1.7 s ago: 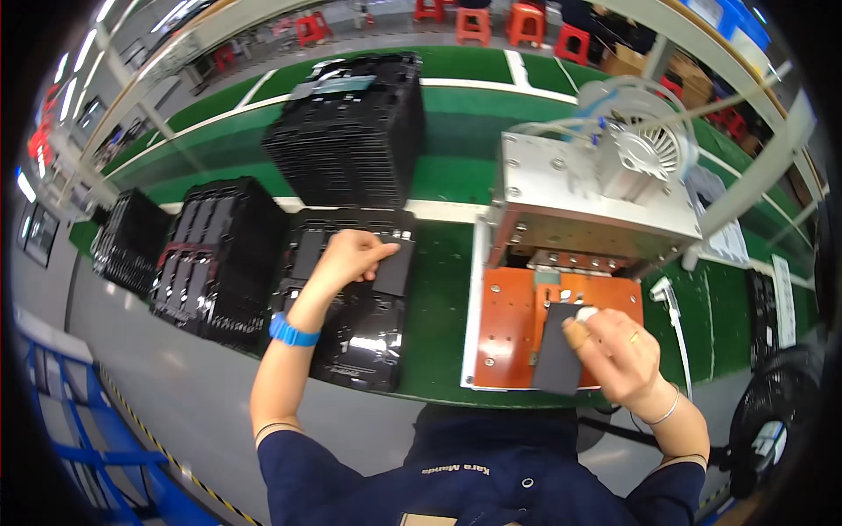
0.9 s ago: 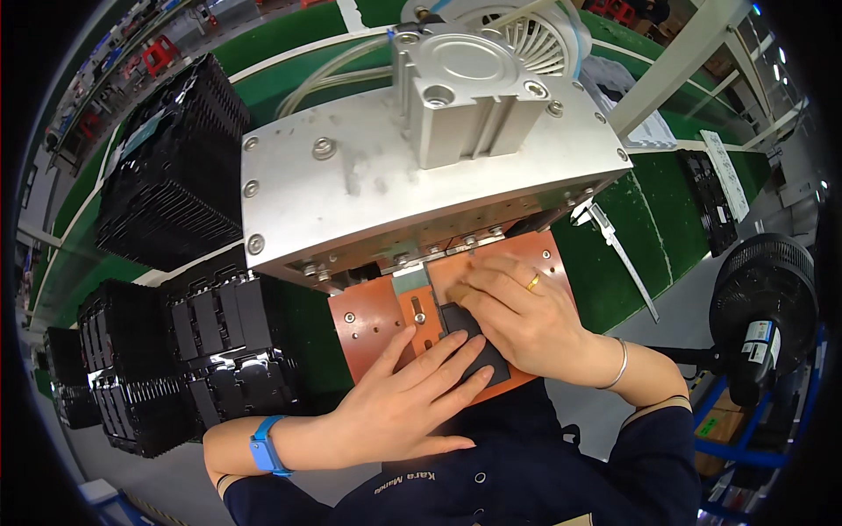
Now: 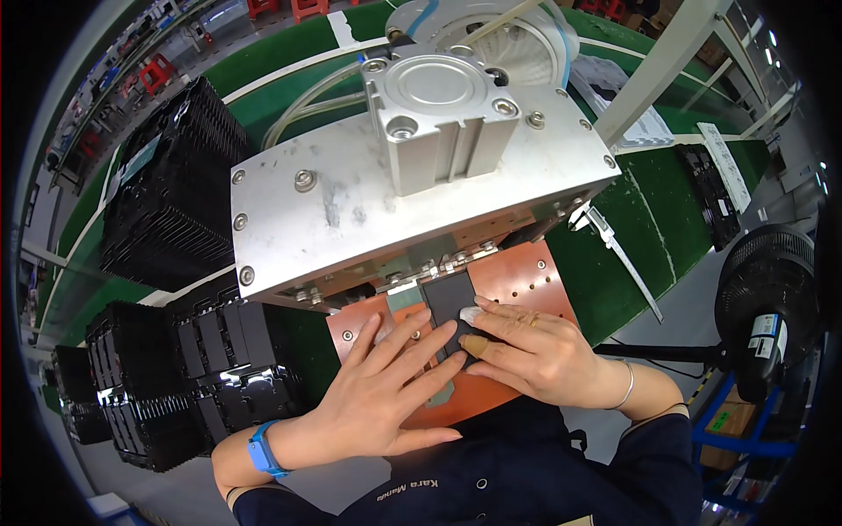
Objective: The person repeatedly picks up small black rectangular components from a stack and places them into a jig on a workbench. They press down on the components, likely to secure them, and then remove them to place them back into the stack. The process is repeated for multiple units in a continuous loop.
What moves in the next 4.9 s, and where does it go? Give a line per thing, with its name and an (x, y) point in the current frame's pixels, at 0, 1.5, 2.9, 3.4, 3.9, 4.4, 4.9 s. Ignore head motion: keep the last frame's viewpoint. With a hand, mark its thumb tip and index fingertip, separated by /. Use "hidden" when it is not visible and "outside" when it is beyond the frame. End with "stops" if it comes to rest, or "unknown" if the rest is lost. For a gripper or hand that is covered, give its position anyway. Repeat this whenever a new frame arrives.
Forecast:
black rectangular battery cell: (455, 316) (280, 369) (265, 408) stops
black rectangular battery cell: (237, 412) hidden (467, 339) (465, 340) (464, 343) (452, 312) (451, 313)
left hand: (454, 437)/(455, 362) (254, 388)/(221, 349) (446, 439)/(454, 384) (469, 433)/(475, 373) (462, 428)/(469, 369) (459, 420)/(460, 355) (454, 416)/(458, 362)
right hand: (478, 372)/(474, 340) (364, 401)/(348, 381) (492, 317)/(473, 309) (470, 303)/(445, 285) (478, 323)/(463, 300) (484, 365)/(477, 330) (483, 388)/(457, 349)

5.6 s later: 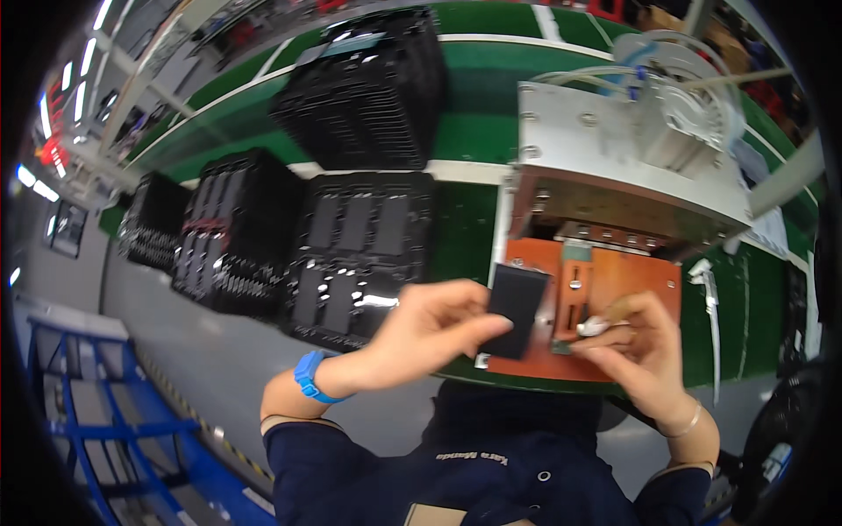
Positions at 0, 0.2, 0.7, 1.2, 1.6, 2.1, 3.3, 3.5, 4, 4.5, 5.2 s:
black rectangular battery cell: (513, 312) (357, 294) (335, 301) stops
black rectangular battery cell: (308, 299) (308, 299) (305, 294) (303, 302) (596, 320) (605, 319) (599, 291) (596, 290) (592, 294) (607, 289) (293, 276)
left hand: (498, 325)/(493, 323) (357, 301)/(357, 282) (323, 301)/(292, 297) (294, 301)/(276, 313) (564, 331)/(539, 339) (557, 411)/(589, 341) (558, 407)/(583, 324) (559, 401)/(581, 319) (553, 406)/(579, 326) (564, 364)/(579, 319) (293, 279)/(286, 258)
right hand: (589, 351)/(606, 319) (599, 342)/(608, 320) (584, 355)/(591, 343) (593, 359)/(591, 346) (597, 318)/(574, 313) (615, 308)/(613, 288) (591, 357)/(605, 321) (593, 349)/(606, 316) (596, 347)/(601, 321) (613, 311)/(620, 290) (625, 326)/(637, 314)

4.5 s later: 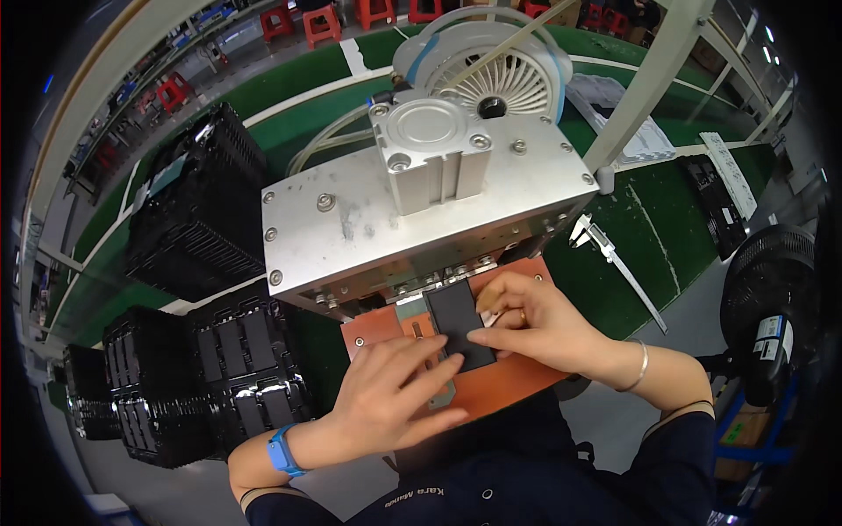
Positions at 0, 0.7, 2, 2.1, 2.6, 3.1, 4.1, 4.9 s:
black rectangular battery cell: (259, 342) (259, 342) (190, 329) (150, 330) (139, 344) (128, 357) stops
black rectangular battery cell: (278, 406) (278, 406) (207, 417) (167, 417) (154, 416) (143, 425) stops
black rectangular battery cell: (250, 416) (250, 416) (173, 420) (140, 418) (141, 418) (131, 425) stops
black rectangular battery cell: (459, 325) (214, 404) (143, 421) (117, 421) (129, 418) (121, 423) stops
black plastic tray: (245, 377) (245, 377) (171, 378) (136, 379) (137, 383) (126, 391) stops
black rectangular battery cell: hidden hidden hidden (211, 354) (211, 354) (212, 351) (272, 359) (282, 367)
black rectangular battery cell: hidden hidden (253, 345) (253, 345) (253, 345) (250, 346) (341, 396) (471, 355)
left hand: (456, 404)/(448, 361) (212, 411)/(199, 394) (129, 433)/(121, 413) (107, 433)/(101, 415) (122, 422)/(122, 417) (205, 355)/(187, 359) (269, 357)/(261, 377) (479, 454)/(491, 390)
right hand: (482, 336)/(484, 310) (507, 339)/(513, 324) (494, 358)/(507, 349) (493, 358)/(506, 350) (495, 353)/(507, 347) (277, 345)/(273, 336) (364, 371)/(346, 364) (477, 332)/(461, 313)

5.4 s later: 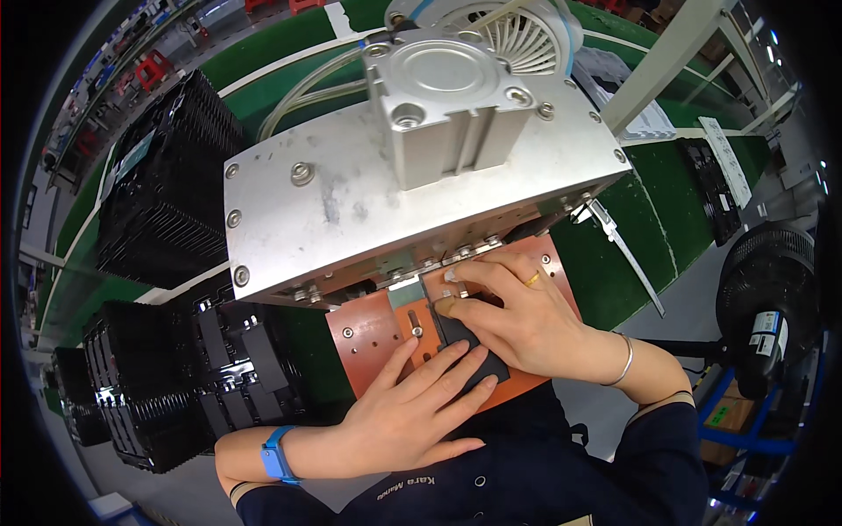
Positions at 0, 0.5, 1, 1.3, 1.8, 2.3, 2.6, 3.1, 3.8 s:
black rectangular battery cell: (264, 358) (264, 358) (264, 358) (264, 358) (264, 358) (241, 344) (244, 339) (493, 323) (471, 340)
black rectangular battery cell: (471, 346) (458, 319) (455, 312) (462, 312) (411, 363) (198, 341) (196, 336) (194, 341) (190, 348)
left hand: (478, 444)/(487, 382) (460, 434)/(458, 357) (462, 425)/(457, 356) (455, 418)/(453, 365) (399, 375)/(394, 358) (192, 340)/(179, 326) (208, 334)/(193, 314) (190, 352)/(178, 324) (470, 442)/(481, 373)
right hand: (470, 322)/(448, 305) (485, 375)/(477, 337) (481, 369)/(466, 333) (504, 341)/(489, 284) (439, 373)/(443, 343) (275, 356)/(266, 352) (280, 357)/(277, 348) (521, 331)/(492, 321) (479, 302)/(458, 284)

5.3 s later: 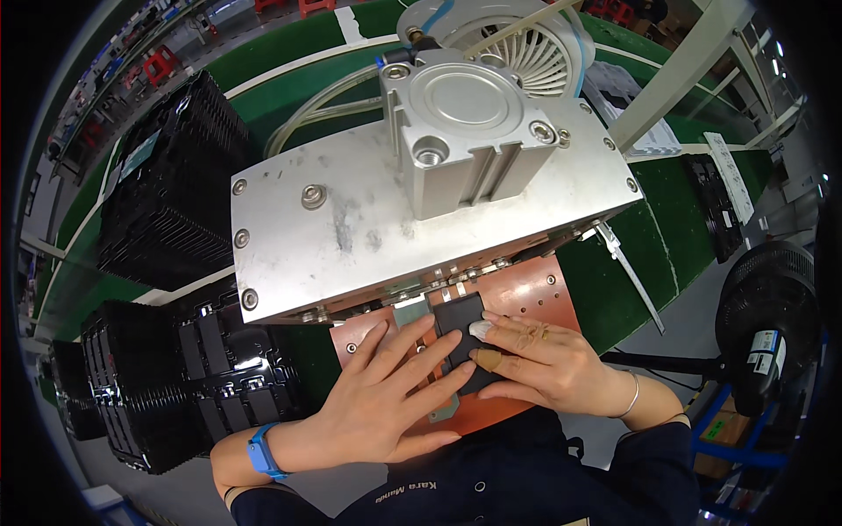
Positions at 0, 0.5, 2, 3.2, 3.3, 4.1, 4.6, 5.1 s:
black rectangular battery cell: (467, 342) (465, 331) (422, 396) (242, 334) stops
black rectangular battery cell: (213, 343) (213, 343) (213, 343) (216, 327) (217, 323) (238, 370) (486, 356) (479, 366)
left hand: (455, 438)/(463, 369) (459, 438)/(464, 372) (419, 414)/(417, 405) (224, 325)/(198, 307) (226, 324)/(196, 305) (225, 375)/(231, 390) (440, 381)/(421, 367) (475, 454)/(483, 385)
right hand: (487, 395)/(483, 352) (485, 387)/(483, 344) (457, 357)/(445, 358) outside outside (519, 509)/(549, 503) (490, 355)/(514, 372) (490, 334)/(476, 318)

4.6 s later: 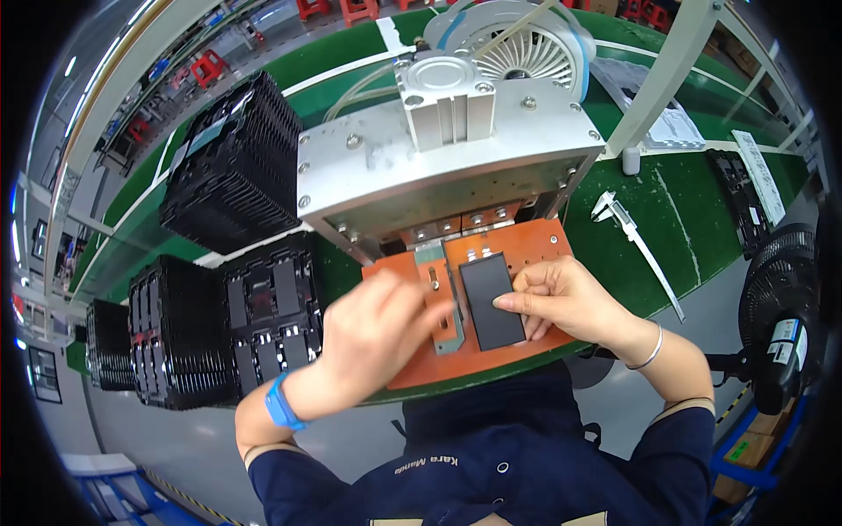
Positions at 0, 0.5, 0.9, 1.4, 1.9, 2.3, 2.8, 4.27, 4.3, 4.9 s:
black rectangular battery cell: (492, 301) (481, 307) (480, 305) (483, 309) (473, 277) (474, 279) (478, 275) (257, 296) stops
black rectangular battery cell: (268, 360) (268, 360) (268, 360) (268, 360) (268, 360) (268, 360) (268, 360) (274, 355) (273, 353) (270, 336)
black rectangular battery cell: (296, 352) (296, 352) (296, 352) (296, 352) (296, 352) (296, 352) (296, 352) (310, 369) (310, 367) (305, 356)
left hand: (451, 321)/(433, 304) (481, 407)/(491, 336) (480, 409)/(490, 342) (474, 406)/(485, 341) (466, 385)/(474, 315) (468, 388)/(476, 322) (463, 361)/(468, 313) (290, 363)/(260, 352) (290, 362)/(260, 350) (267, 320)/(264, 344)
right hand: (496, 302)/(520, 325) (500, 288)/(487, 272) (495, 287)/(476, 261) (506, 315)/(495, 279) (495, 336)/(494, 298) (496, 334)/(494, 300) (505, 287)/(507, 255) (310, 352)/(309, 346) (312, 352)/(311, 345) (326, 353)/(315, 343)

